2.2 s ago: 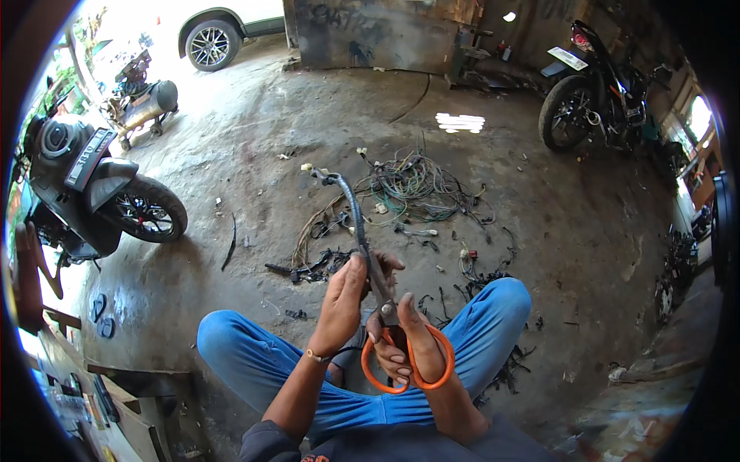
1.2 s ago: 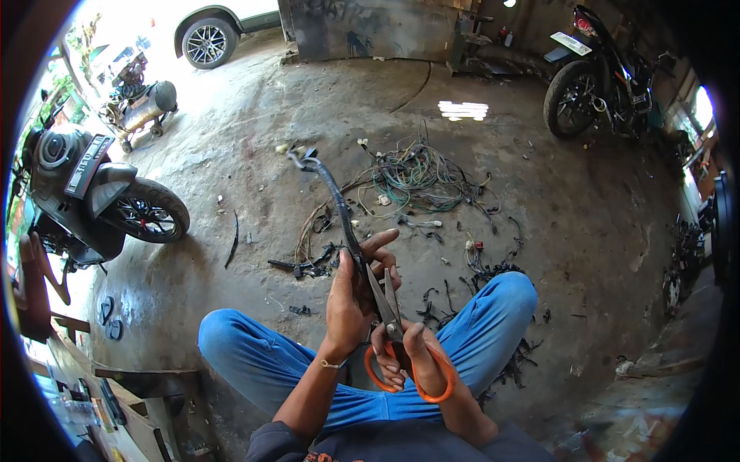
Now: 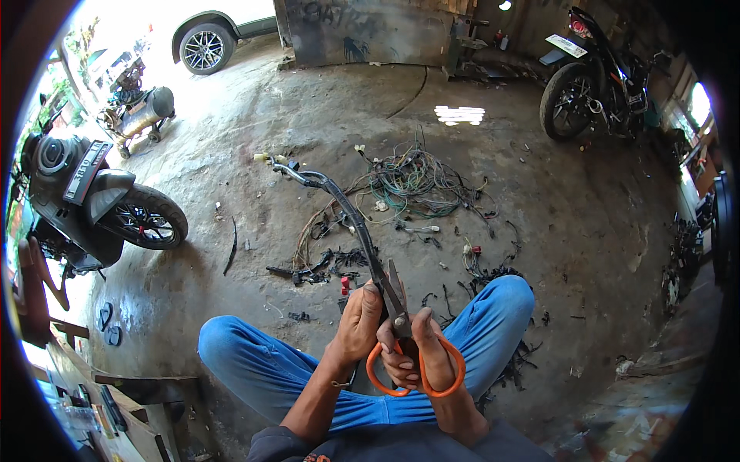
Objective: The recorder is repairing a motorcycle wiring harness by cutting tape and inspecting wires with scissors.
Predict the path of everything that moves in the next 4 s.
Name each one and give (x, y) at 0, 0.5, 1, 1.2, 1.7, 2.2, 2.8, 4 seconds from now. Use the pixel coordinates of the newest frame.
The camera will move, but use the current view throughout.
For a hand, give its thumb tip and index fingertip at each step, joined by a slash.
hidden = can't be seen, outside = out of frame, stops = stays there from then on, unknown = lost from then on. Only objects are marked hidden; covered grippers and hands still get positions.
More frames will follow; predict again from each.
orange-handled scissors: (405, 337) (404, 336) (391, 346) (392, 346) (403, 344) (403, 339) (403, 349) (418, 336)
black-taped wiring harness with connectors: (372, 261) (377, 263) (371, 260) (372, 261) (379, 253) (379, 252) (377, 260) (389, 262)
left hand: (366, 290)/(394, 304) (372, 291)/(393, 298) (347, 253)/(382, 276) (350, 261)/(380, 277) (361, 268)/(391, 260) (361, 268)/(388, 254) (362, 283)/(381, 266) (382, 296)/(403, 278)
right hand: (432, 307)/(387, 350) (431, 304)/(389, 350) (404, 342)/(375, 360) (414, 340)/(374, 358) (432, 320)/(384, 357) (431, 308)/(384, 351) (428, 330)/(384, 363) (451, 306)/(402, 353)

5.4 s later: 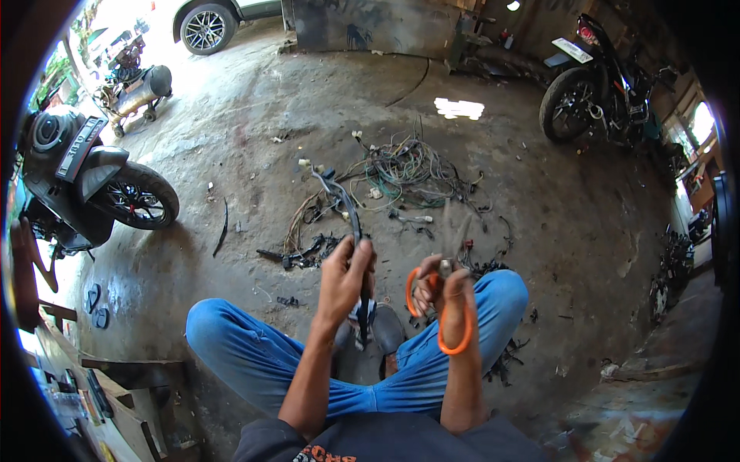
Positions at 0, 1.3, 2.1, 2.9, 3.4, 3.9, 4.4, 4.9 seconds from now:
orange-handled scissors: (445, 281) (384, 282) (409, 278) (395, 310) (400, 316) (401, 321) (394, 319) (395, 315)
black-taped wiring harness with connectors: (360, 252) (374, 238) (394, 233) (383, 248) (385, 249) (375, 246) (368, 242) (375, 247)
left hand: (364, 243)/(373, 258) (369, 233)/(374, 235) (389, 241)/(385, 249) (370, 245)/(391, 245) (372, 249)/(394, 252) (359, 236)/(384, 241) (351, 232)/(385, 234) (360, 239)/(393, 246)
right hand: (461, 268)/(422, 275) (394, 264)/(371, 296) (424, 252)/(398, 285) (399, 309)/(381, 315) (397, 312)/(389, 323) (411, 305)/(379, 328) (398, 310)/(374, 330) (398, 307)/(378, 325)

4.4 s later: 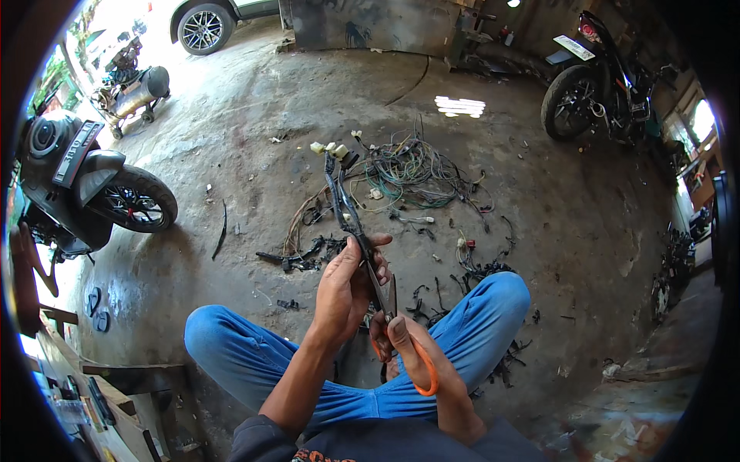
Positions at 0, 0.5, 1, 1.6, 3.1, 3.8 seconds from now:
orange-handled scissors: (393, 326) (395, 322) (395, 316) (414, 319) (387, 293) (383, 299)
black-taped wiring harness with connectors: (365, 248) (373, 253) (372, 250) (393, 256) (334, 238) (345, 232)
left hand: (348, 238)/(384, 239) (358, 245)/(392, 252) (359, 254)/(383, 260) (378, 261)/(402, 270) (321, 226)/(353, 196) (331, 215)/(354, 200)
right hand: (397, 319)/(373, 338) (397, 317)/(377, 333) (393, 315)/(377, 319) (419, 310)/(394, 332) (377, 293)/(392, 278) (380, 242)/(356, 236)

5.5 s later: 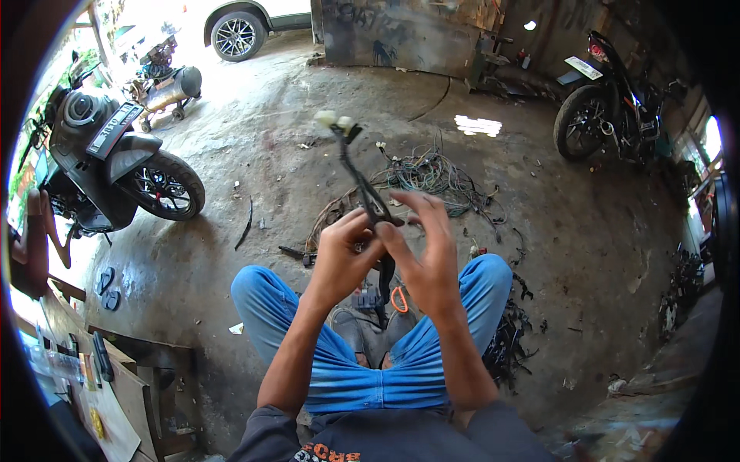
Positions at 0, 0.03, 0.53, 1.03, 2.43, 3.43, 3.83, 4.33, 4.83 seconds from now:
black-taped wiring harness with connectors: (384, 234) (387, 233) (397, 250) (389, 264) (369, 222) (369, 221) (385, 222) (375, 228) (385, 223)
left hand: (380, 236)/(388, 218) (383, 241)/(389, 223) (392, 242)/(398, 236) (383, 253)/(393, 250) (356, 198)/(369, 215) (345, 168)/(372, 176) (381, 214)/(397, 213) (364, 221)/(365, 223) (369, 211)/(371, 209)
right hand: (389, 223)/(403, 208) (382, 218)/(398, 200) (417, 168)/(396, 196) (436, 183)/(428, 224) (415, 175)/(405, 179) (369, 246)/(379, 225) (383, 234)/(388, 223) (380, 236)/(385, 231) (394, 223)/(394, 223)

